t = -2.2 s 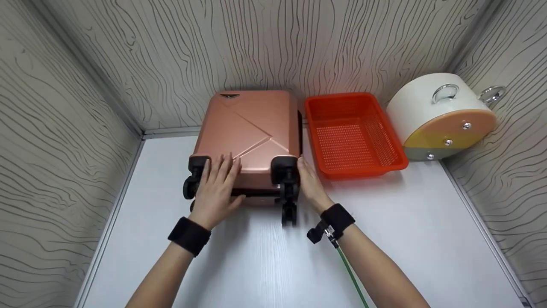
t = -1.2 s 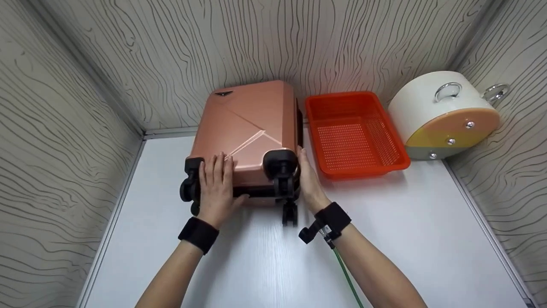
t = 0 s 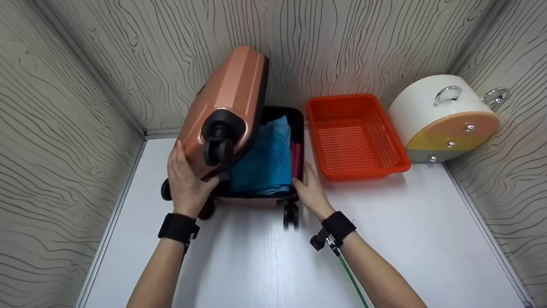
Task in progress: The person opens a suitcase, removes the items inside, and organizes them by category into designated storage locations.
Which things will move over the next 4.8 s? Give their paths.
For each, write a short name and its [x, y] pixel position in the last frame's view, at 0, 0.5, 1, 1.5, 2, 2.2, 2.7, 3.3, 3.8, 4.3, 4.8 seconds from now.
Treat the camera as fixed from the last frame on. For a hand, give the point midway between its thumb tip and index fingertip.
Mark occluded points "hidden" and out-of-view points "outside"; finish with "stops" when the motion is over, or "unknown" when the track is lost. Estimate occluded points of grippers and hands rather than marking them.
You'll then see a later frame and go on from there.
rose-gold wheeled suitcase: [232, 133] [212, 137] [201, 143] [198, 147] [205, 151] stops
left hand: [208, 166] [188, 162] [153, 166] [150, 176] [156, 190] [154, 194] [152, 197] [154, 194] [152, 194] stops

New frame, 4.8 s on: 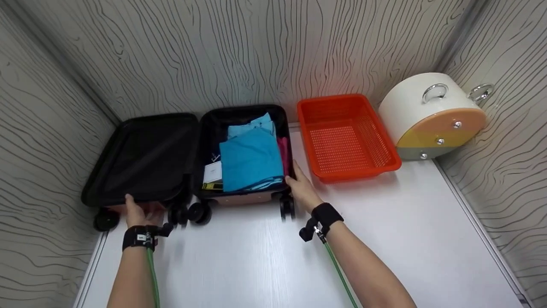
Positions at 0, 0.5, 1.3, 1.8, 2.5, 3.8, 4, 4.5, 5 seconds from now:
orange-red plastic basket: [345, 139] [345, 139] [334, 141] [335, 149] stops
folded teal cloth: [251, 160] [251, 160] [251, 160] [248, 160] [246, 159] [249, 169] [248, 173] [252, 171] [255, 172]
left hand: [140, 206] [174, 165] [231, 180] [232, 182] [234, 180] [236, 181] [237, 183] [239, 177] [236, 175]
right hand: [297, 174] [297, 175] [312, 178] [304, 178] [281, 163] [276, 170] [277, 174] [284, 167] [288, 167]

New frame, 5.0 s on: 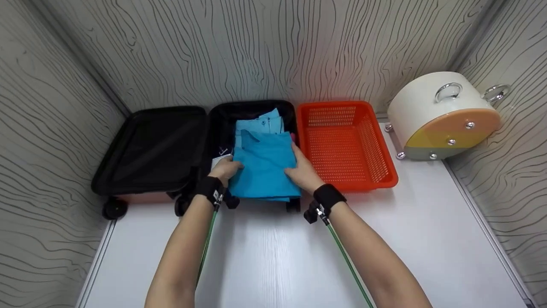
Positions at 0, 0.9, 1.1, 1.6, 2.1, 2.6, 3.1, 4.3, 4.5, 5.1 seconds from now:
folded teal cloth: [264, 166] [266, 164] [268, 160] [289, 148] [333, 145] [337, 152] [334, 150] [341, 155] stops
light blue garment with striped trim: [261, 124] [261, 124] [261, 124] [261, 124] [261, 124] [261, 124] [261, 124] [263, 147] [262, 147] [257, 144]
left hand: [244, 169] [249, 169] [252, 161] [270, 147] [308, 143] [327, 160] [337, 170] [245, 167] stops
right hand: [296, 163] [294, 164] [296, 160] [320, 147] [368, 137] [368, 152] [347, 169] [296, 156] [291, 161] [287, 163]

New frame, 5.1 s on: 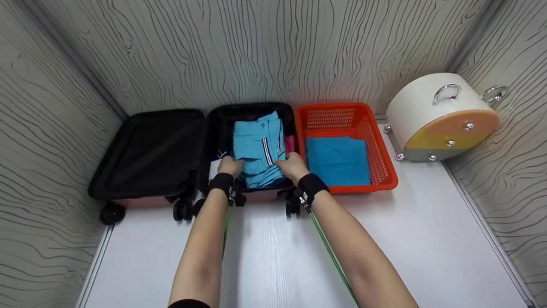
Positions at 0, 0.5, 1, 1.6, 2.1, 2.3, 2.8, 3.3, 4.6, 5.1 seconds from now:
light blue garment with striped trim: [260, 151] [259, 150] [260, 143] [286, 129] [320, 134] [324, 139] [332, 145] [335, 150] stops
folded pink garment: [290, 144] [290, 144] [290, 144] [290, 144] [290, 144] [290, 144] [290, 144] [290, 144] [271, 160] [271, 156]
left hand: [246, 168] [243, 170] [243, 160] [272, 150] [302, 152] [309, 155] [320, 162] [323, 163] [255, 172] [265, 188]
right hand: [287, 166] [288, 164] [288, 160] [316, 153] [348, 158] [354, 161] [362, 167] [370, 164] [296, 162] [285, 168]

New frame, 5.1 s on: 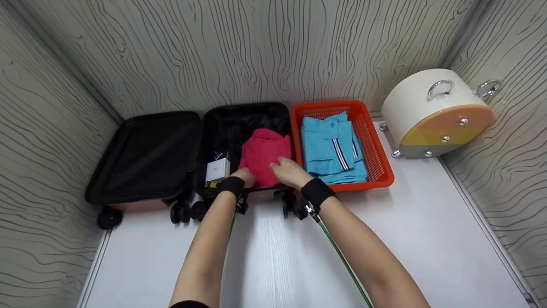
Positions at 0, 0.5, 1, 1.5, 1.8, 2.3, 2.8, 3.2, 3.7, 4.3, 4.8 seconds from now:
folded pink garment: [265, 156] [266, 154] [263, 154] [262, 152] [262, 154] [260, 158] [268, 148] [285, 125] [322, 121] [331, 145] [329, 140]
left hand: [262, 188] [250, 183] [251, 184] [250, 182] [249, 180] [252, 174] [257, 153] [274, 138] [309, 140] [322, 168] [320, 184]
right hand: [281, 168] [278, 167] [275, 169] [278, 166] [277, 164] [281, 167] [287, 155] [306, 138] [342, 138] [352, 159] [346, 174]

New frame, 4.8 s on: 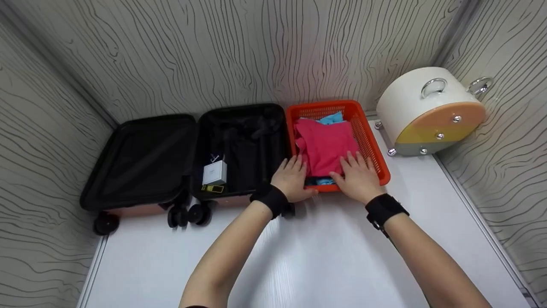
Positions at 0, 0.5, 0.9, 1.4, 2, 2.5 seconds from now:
orange-red plastic basket: [336, 145] [335, 145] [333, 138] [331, 134] stops
left hand: [318, 184] [317, 188] [316, 182] [315, 175] [294, 169] [251, 170]
right hand: [343, 174] [335, 189] [333, 182] [332, 175] [421, 109] [438, 93]

